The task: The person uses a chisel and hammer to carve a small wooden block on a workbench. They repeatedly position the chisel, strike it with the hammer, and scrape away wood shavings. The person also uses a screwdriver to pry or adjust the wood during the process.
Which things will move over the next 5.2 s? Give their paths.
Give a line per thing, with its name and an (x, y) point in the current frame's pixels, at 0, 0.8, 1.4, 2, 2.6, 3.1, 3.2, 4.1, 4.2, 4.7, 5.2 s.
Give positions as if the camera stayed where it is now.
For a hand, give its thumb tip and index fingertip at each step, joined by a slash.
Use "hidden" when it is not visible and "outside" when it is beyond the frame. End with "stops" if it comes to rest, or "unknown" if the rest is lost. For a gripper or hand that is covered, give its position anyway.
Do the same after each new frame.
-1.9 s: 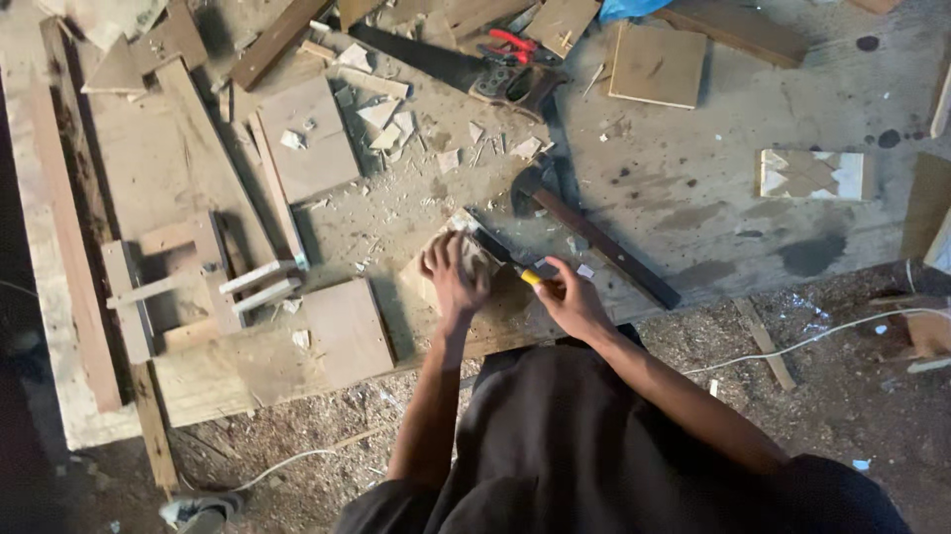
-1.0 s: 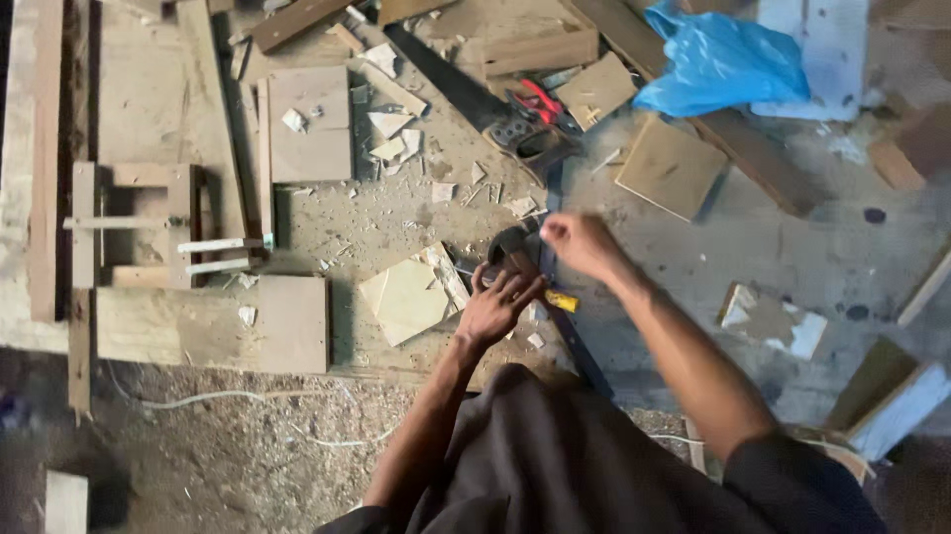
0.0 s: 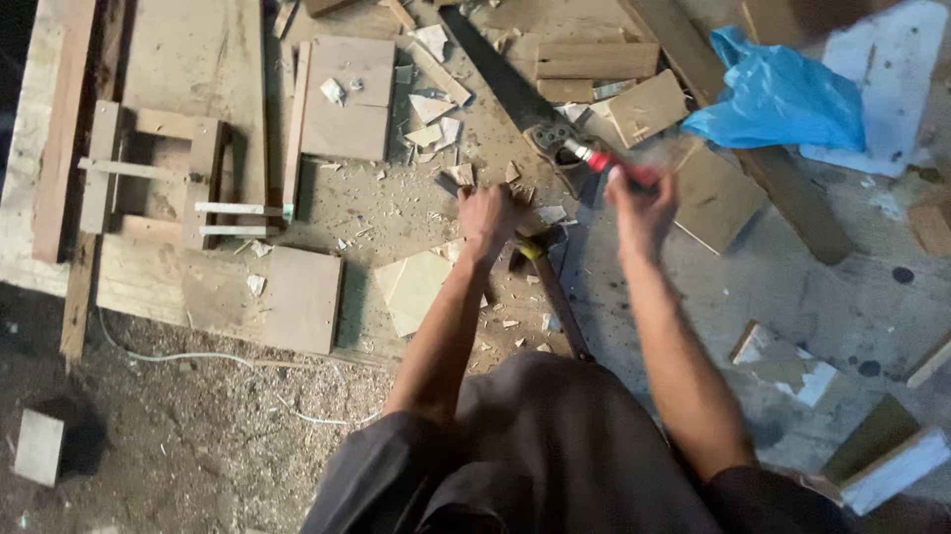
yellow-handled chisel: (502, 227) (468, 211) stops
red-handled pliers: (609, 163) (564, 214) (601, 255) (625, 286) (593, 282) (529, 284) (523, 287) (489, 294) (483, 290) (476, 263) (487, 291)
small pale chipped wooden block: (418, 288) (418, 288) (418, 288) (418, 288) (418, 288) (418, 288) (418, 288) (418, 288) (418, 288) (427, 262) (424, 275)
left hand: (516, 204)/(504, 206) (532, 192)/(525, 183) (552, 278)/(549, 267) (575, 289)/(574, 289) (552, 260)/(551, 253) (497, 253)/(500, 245) (489, 253)/(495, 244) (457, 266)/(459, 256) (447, 265)/(451, 253) (423, 262)/(413, 232) (423, 265)/(412, 236)
right hand: (611, 169)/(634, 164) (570, 207)/(568, 236) (614, 249)/(593, 239) (623, 299)/(614, 288) (590, 304)/(590, 281) (543, 305)/(540, 260) (538, 306)/(534, 259) (486, 308)/(499, 300) (485, 301)/(496, 292) (484, 280)/(496, 261) (491, 298)/(502, 280)

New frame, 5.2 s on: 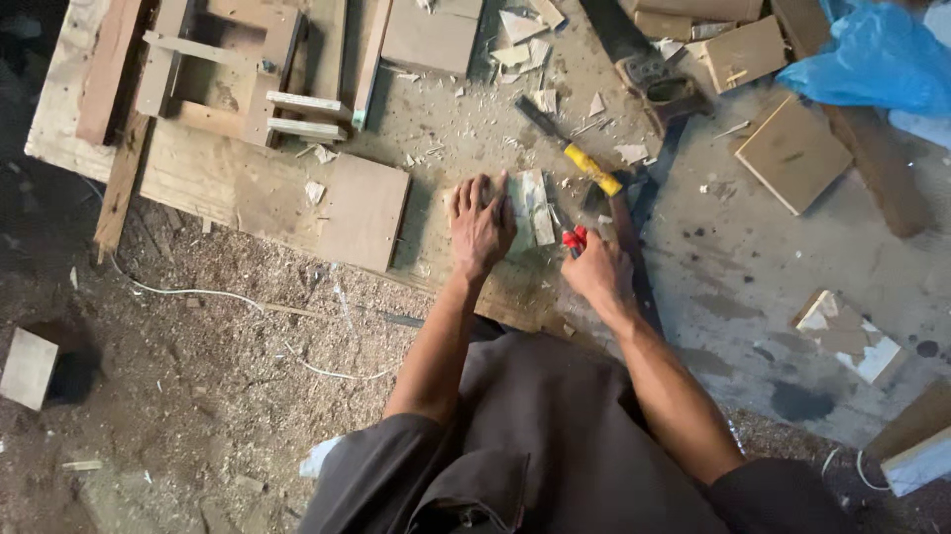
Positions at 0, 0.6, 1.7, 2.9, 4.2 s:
red-handled pliers: (574, 237) (573, 211) (574, 246) (528, 271) (526, 255)
left hand: (511, 201)/(506, 168) (510, 199)/(504, 165) (573, 291)/(542, 236) (513, 285)/(503, 271) (517, 277)/(509, 258)
right hand: (571, 247)/(583, 231) (572, 237)/(578, 233) (560, 259)/(560, 258) (571, 252)/(567, 255) (565, 236)/(572, 233)

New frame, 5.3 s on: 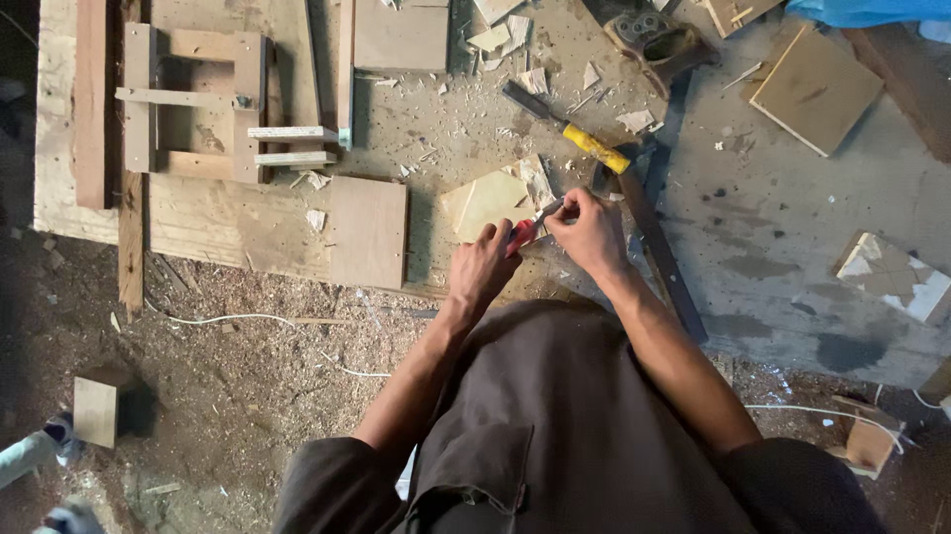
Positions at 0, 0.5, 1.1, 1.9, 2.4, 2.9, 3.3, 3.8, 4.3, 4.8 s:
red-handled pliers: (522, 233) (512, 228) (501, 193) (501, 191) (497, 188) (498, 188) (498, 190) (505, 201) stops
claw hammer: (649, 236) (649, 236) (649, 236) (735, 204) (674, 169) (625, 147) (625, 168) (640, 177) (632, 202) (639, 231)
small pale chipped wooden block: (498, 203) (498, 203) (498, 203) (498, 203) (498, 203) (498, 203) (498, 203) (498, 203) (498, 203) (505, 223)
left hand: (515, 255)/(503, 235) (505, 247)/(491, 228) (496, 211)/(484, 196) (496, 200)/(485, 202) (500, 189)/(483, 200) (504, 186)/(479, 202) (498, 192)/(476, 207) (505, 202)/(477, 211) (513, 209)/(483, 212) (500, 217)/(492, 208)
right hand: (551, 215)/(564, 207) (540, 209)/(555, 203) (601, 189)/(605, 195) (723, 214)/(744, 195) (677, 158)/(676, 136) (620, 132)/(600, 104) (624, 151)/(604, 120) (633, 167)/(616, 138) (637, 191)/(627, 157) (643, 238)/(657, 206)

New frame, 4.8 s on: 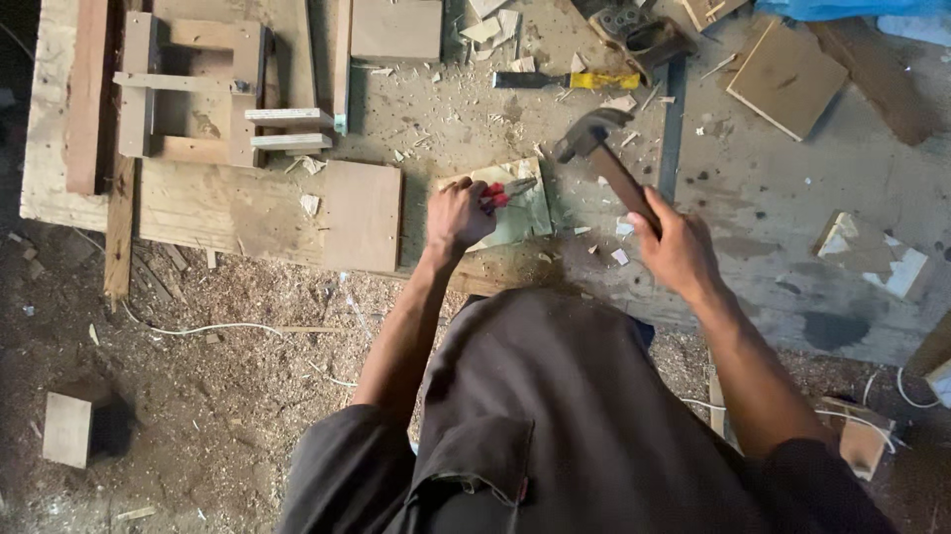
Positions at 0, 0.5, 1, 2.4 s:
claw hammer: (627, 188) (592, 231) (594, 224) (590, 203)
right hand: (631, 217)/(644, 187) (597, 253)/(605, 219) (596, 243)/(609, 209) (591, 224)/(605, 191)

